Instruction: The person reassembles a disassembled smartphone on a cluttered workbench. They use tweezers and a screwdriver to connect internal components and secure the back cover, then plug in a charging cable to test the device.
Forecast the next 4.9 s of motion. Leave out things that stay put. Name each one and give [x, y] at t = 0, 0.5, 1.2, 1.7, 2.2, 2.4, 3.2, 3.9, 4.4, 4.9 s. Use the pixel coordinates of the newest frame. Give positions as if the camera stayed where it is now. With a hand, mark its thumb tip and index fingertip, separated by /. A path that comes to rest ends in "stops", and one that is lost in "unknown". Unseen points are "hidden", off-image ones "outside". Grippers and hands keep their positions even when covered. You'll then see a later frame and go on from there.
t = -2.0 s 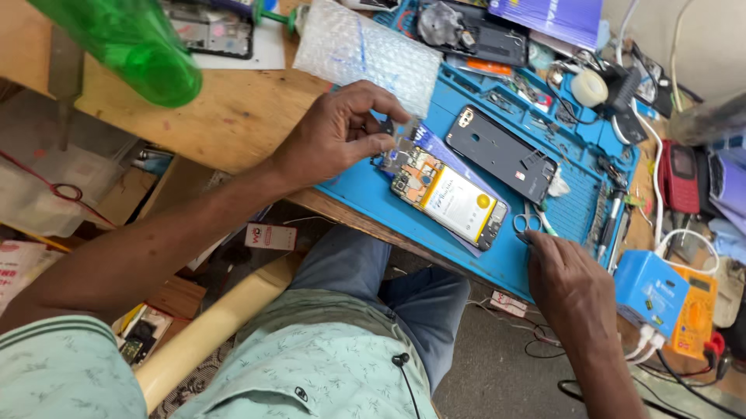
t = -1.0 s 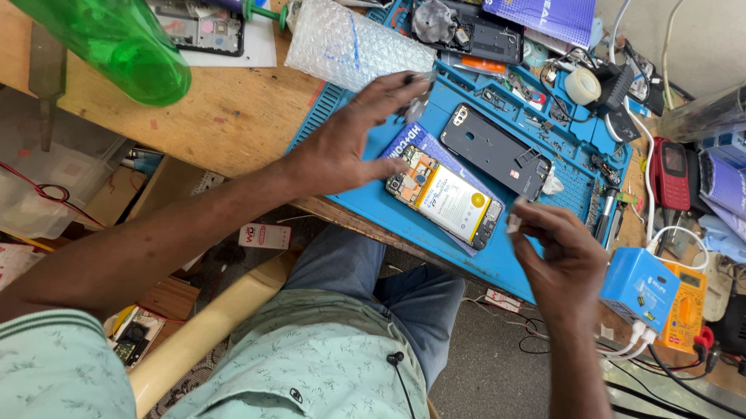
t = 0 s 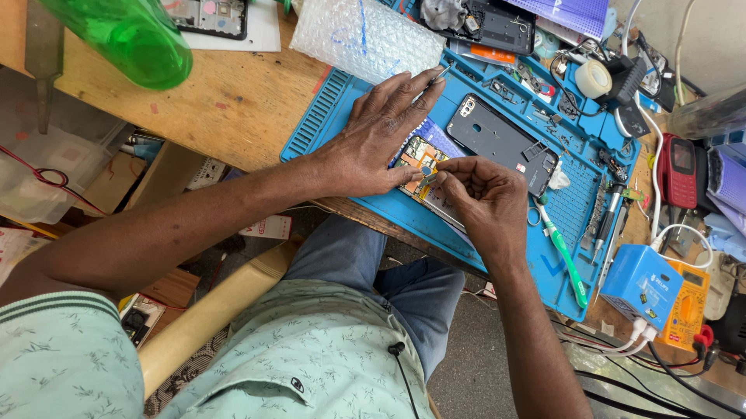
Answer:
black and silver motherboard cover plate: [434, 79] [435, 78] [434, 79] [421, 84] [402, 129] [395, 125] [399, 129] [394, 133] [408, 155] [410, 153]
fingerprint sensor with orange flex cable: hidden hidden hidden [458, 236] [459, 228] [460, 239] [452, 235] [430, 160] [424, 168] [424, 168]
left hand: [417, 176]/[437, 84] [416, 176]/[437, 84] [417, 179]/[435, 83] [403, 121]/[425, 68] [391, 134]/[405, 88] [382, 130]/[394, 90] [388, 134]/[400, 93] [380, 135]/[399, 95] [400, 141]/[419, 114] [405, 141]/[421, 116]
right hand: [440, 176]/[441, 167] [440, 174]/[439, 163] [454, 170]/[454, 150] [537, 206]/[538, 188] [476, 226]/[484, 223] [480, 225]/[486, 221] [469, 244]/[476, 244] [444, 162]/[451, 156] [434, 186]/[433, 179] [426, 190]/[429, 183]

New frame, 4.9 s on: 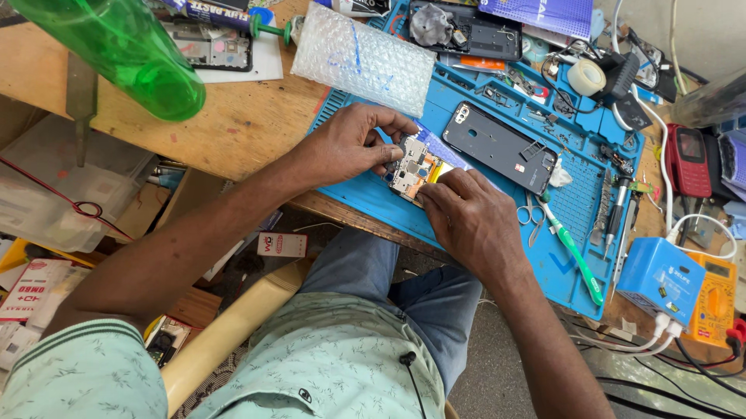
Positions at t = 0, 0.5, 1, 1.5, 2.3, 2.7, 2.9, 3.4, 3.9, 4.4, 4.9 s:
black and silver motherboard cover plate: [408, 166] [411, 171] [409, 171] [411, 174] [409, 175] [410, 175] [407, 175] [423, 145] [416, 142] [408, 142] [411, 138]
steel tweezers: [620, 253] [620, 253] [620, 253] [620, 253] [620, 253] [620, 253] [620, 253] [620, 253] [620, 253] [620, 253] [652, 238]
left hand: [402, 155]/[416, 131] [403, 157]/[418, 135] [404, 158]/[421, 139] [410, 164]/[422, 144] [407, 161]/[419, 144] [409, 163]/[420, 145] [402, 162]/[417, 143] [408, 157]/[427, 130] [401, 158]/[419, 126] [392, 154]/[406, 126] [401, 160]/[417, 112]
right hand: [425, 200]/[427, 193] [426, 207]/[426, 195] [451, 195]/[446, 183] [425, 204]/[426, 195] [417, 210]/[421, 204] [422, 206]/[427, 201] [466, 190]/[460, 178] [594, 249]/[596, 234] [644, 242]/[642, 234] [618, 253]/[632, 247] [661, 233]/[663, 238]

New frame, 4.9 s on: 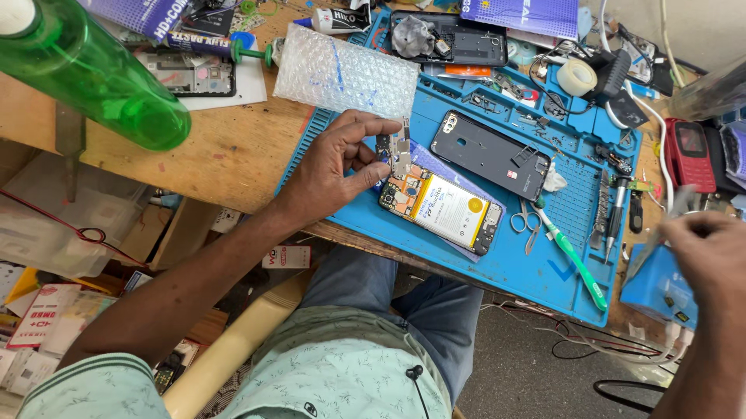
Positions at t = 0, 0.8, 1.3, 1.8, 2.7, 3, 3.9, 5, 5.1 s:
black and silver motherboard cover plate: [396, 151] [402, 125] [359, 133] [356, 160] [352, 203] [352, 171] [356, 203] [352, 174] [353, 176]
steel tweezers: [659, 236] [441, 252] [396, 238] [392, 242] [516, 269] [528, 241] [467, 289] [458, 238] [436, 209]
left hand: [387, 174]/[401, 125] [389, 196]/[398, 101] [358, 128]/[352, 114] [361, 210]/[390, 197] [371, 188]/[383, 175] [347, 150]/[367, 134] [355, 195]/[385, 197] [348, 162]/[364, 141] [347, 162]/[364, 141]
right hand: [669, 227]/[672, 232] [438, 245]/[431, 215] [404, 237]/[397, 199] [394, 240]/[392, 201] [611, 227]/[538, 227] [570, 229]/[537, 222] [440, 251]/[440, 239] [440, 193]/[439, 185] [417, 197]/[422, 182]

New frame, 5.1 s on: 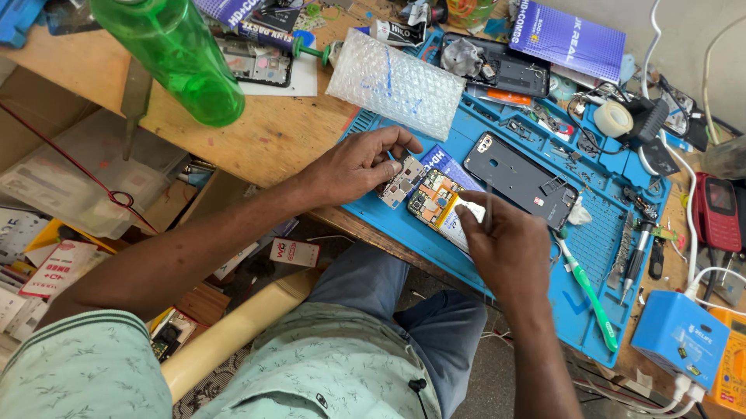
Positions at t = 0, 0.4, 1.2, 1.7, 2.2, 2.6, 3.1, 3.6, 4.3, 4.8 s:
black and silver motherboard cover plate: [401, 182] [401, 180] [431, 185] [427, 192] [434, 191] [438, 187] [442, 183] [440, 187] [435, 196] [436, 198]
fingerprint sensor with orange flex cable: [441, 201] hidden hidden [437, 186] [443, 183] [444, 183] [446, 182] [447, 183] [441, 191] [442, 194]
steel tweezers: [488, 221] [465, 211] [479, 229] [471, 226] [476, 227] [476, 225] [481, 224] [475, 224] stops
left hand: [397, 168]/[417, 151] [397, 166]/[416, 149] [420, 179]/[442, 156] [426, 178]/[445, 161] [428, 174]/[444, 159] [436, 180]/[441, 158] [439, 186]/[440, 163] [440, 184]/[441, 163] [437, 197]/[443, 163] [438, 186]/[444, 169]
right hand: [461, 211]/[466, 198] [442, 209]/[451, 199] [439, 207]/[443, 203] [437, 197]/[447, 195] [439, 198]/[459, 175] [443, 198]/[457, 176] [453, 192]/[468, 169] [444, 199]/[460, 168] stops

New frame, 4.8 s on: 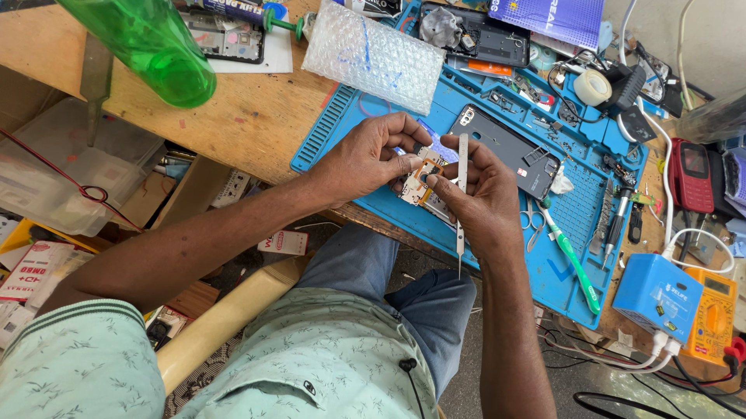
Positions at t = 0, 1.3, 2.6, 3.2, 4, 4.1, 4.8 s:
black and silver motherboard cover plate: [421, 175] [425, 167] [423, 162] [433, 152] [460, 135] [457, 138] [427, 159]
fingerprint sensor with orange flex cable: [427, 170] [432, 168] [436, 163] hidden hidden hidden [440, 163]
steel tweezers: [462, 203] [475, 197] [473, 207] [465, 191] [486, 167] [487, 165] [494, 194]
left hand: [422, 161]/[428, 145] [419, 173]/[434, 140] [418, 154]/[435, 130] [422, 155]/[442, 122] [447, 146]/[466, 115] [449, 146]/[470, 112] [424, 153]/[441, 134]
right hand: [428, 179]/[443, 141] [443, 161]/[455, 148] [440, 186]/[446, 157] [441, 167]/[455, 148] [460, 154]/[474, 138] [460, 153]/[474, 138] [460, 152]/[463, 141]

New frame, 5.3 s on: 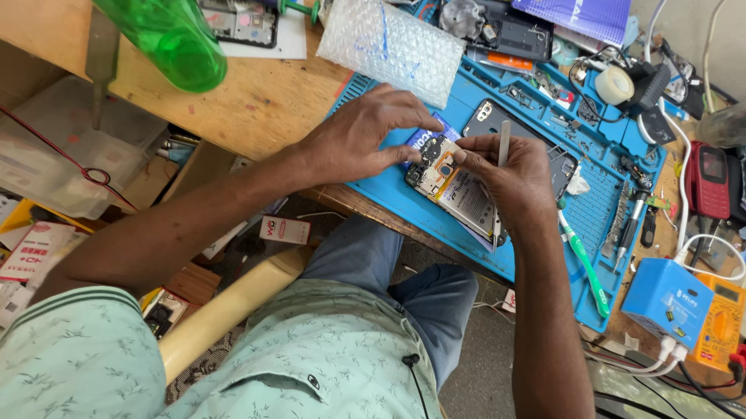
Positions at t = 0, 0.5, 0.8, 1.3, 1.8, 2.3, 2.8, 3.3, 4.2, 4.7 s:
steel tweezers: [500, 177] [491, 172] [525, 178] [578, 234] [596, 276] [616, 238] [616, 244] [616, 251] stops
black and silver precision screwdriver: [629, 229] [629, 229] [629, 229] [629, 229] [629, 229] [629, 229] [632, 219] [634, 209] [681, 217] [567, 137]
left hand: [416, 164]/[440, 126] [413, 186]/[438, 137] [412, 187]/[435, 141] [407, 184]/[439, 145] [407, 190]/[431, 138] [412, 190]/[427, 141] [416, 179]/[432, 144] [426, 184]/[446, 152] [407, 205]/[434, 174] [406, 212]/[431, 175]
right hand: [454, 156]/[459, 148] [449, 158]/[457, 147] [483, 156]/[485, 144] [547, 206]/[537, 197] [579, 237]/[566, 225] [593, 229]/[607, 223] [585, 220]/[595, 204] [638, 218]/[643, 204] [682, 218]/[725, 186] [552, 140]/[626, 104]

